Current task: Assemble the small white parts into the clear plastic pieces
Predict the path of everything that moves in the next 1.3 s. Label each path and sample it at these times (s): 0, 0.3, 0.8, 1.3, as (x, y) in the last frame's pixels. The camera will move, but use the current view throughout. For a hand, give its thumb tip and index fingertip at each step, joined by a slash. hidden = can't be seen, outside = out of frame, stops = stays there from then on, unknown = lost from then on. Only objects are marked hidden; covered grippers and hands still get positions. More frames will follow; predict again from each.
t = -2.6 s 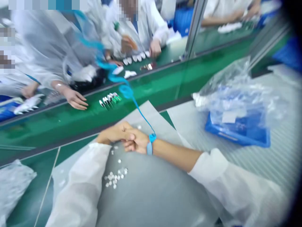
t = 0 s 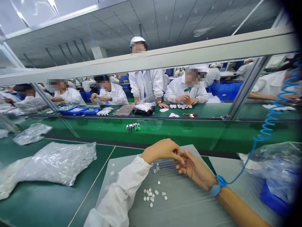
left hand: (185, 163)/(177, 159) (175, 156)/(171, 157) unknown
right hand: (183, 149)/(176, 155) (179, 158)/(175, 161) (179, 163)/(176, 164) (178, 164)/(176, 165)

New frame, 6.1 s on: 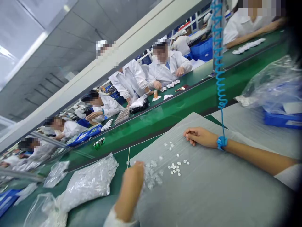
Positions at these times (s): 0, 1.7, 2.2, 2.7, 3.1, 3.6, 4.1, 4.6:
left hand: (144, 163)/(144, 165) (82, 200)/(85, 195) (115, 161)/(111, 160) (115, 161)/(111, 162) (131, 155)/(129, 162) (158, 161)/(155, 161) (174, 150)/(173, 145) (178, 140)/(180, 140)

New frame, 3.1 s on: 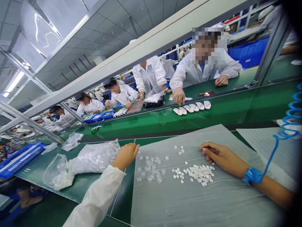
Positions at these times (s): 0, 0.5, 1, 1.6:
left hand: (138, 146)/(135, 151) (164, 160)/(160, 159) (183, 155)/(184, 149) (191, 146)/(193, 146)
right hand: (202, 149)/(201, 150) (202, 150)/(201, 151) (203, 150)/(201, 151) (206, 144)/(209, 147)

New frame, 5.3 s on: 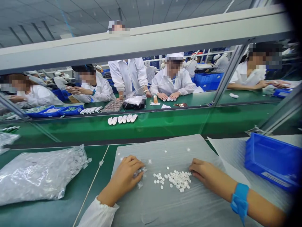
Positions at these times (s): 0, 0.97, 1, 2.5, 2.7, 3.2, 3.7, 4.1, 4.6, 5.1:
small clear plastic piece: hidden (165, 160) (165, 159) (170, 166) (170, 167) (173, 170) stops
left hand: (143, 173)/(147, 167) (167, 161)/(166, 156) (168, 161)/(166, 156) (172, 168)/(169, 164) (172, 169)/(170, 163) (177, 173)/(174, 168) (176, 172)/(176, 169) (178, 173)/(177, 168) (177, 172)/(177, 167) (176, 172)/(178, 168)
right hand: (194, 172)/(192, 177) (178, 166)/(174, 167) (178, 166)/(174, 167) (181, 167)/(179, 167) (180, 167)/(178, 167) (178, 172)/(175, 171) (178, 171)/(175, 171) (178, 173)/(176, 174) (178, 174)/(176, 173) (178, 174)/(177, 175)

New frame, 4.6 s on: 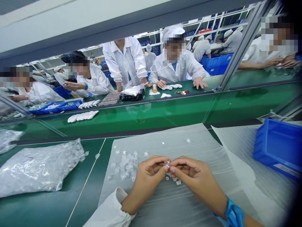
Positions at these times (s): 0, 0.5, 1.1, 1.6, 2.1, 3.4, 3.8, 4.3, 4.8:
small clear plastic piece: (168, 164) (168, 165) (168, 165) (168, 165) (167, 166) (167, 171) (169, 166) (169, 166) (169, 170)
small white round part: (169, 165) (169, 166) (169, 165) (168, 166) (168, 166) (167, 172) (170, 167) (169, 167) (169, 171)
left hand: (170, 167)/(171, 161) (169, 166)/(172, 162) (169, 169)/(171, 161) (170, 168)/(171, 161) (169, 168)/(170, 160) (166, 174)/(169, 168) (169, 169)/(171, 163) (168, 168)/(167, 163) (169, 173)/(170, 170)
right hand: (171, 169)/(169, 167) (171, 169)/(171, 170) (171, 168)/(170, 168) (173, 168)/(169, 167) (173, 168)/(169, 169) (171, 183)/(165, 166) (175, 172)/(167, 164) (172, 172)/(168, 162) (173, 175)/(168, 169)

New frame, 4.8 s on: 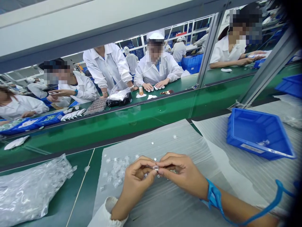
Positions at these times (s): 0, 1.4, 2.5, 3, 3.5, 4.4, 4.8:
small clear plastic piece: (156, 168) (157, 167) (157, 169) (156, 177) (157, 181) (156, 165) (158, 166)
small white round part: (156, 169) (157, 167) (157, 169) (157, 177) (157, 181) (156, 165) (158, 166)
left hand: (156, 171)/(157, 167) (155, 169)/(157, 166) (157, 169)/(157, 168) (158, 177)/(156, 172) (160, 180)/(155, 178) (156, 169)/(159, 164) (156, 170)/(159, 165)
right hand: (159, 171)/(155, 168) (160, 172)/(156, 167) (161, 173)/(156, 171) (160, 182)/(157, 183) (161, 186)/(159, 187) (159, 170)/(158, 164) (159, 170)/(157, 164)

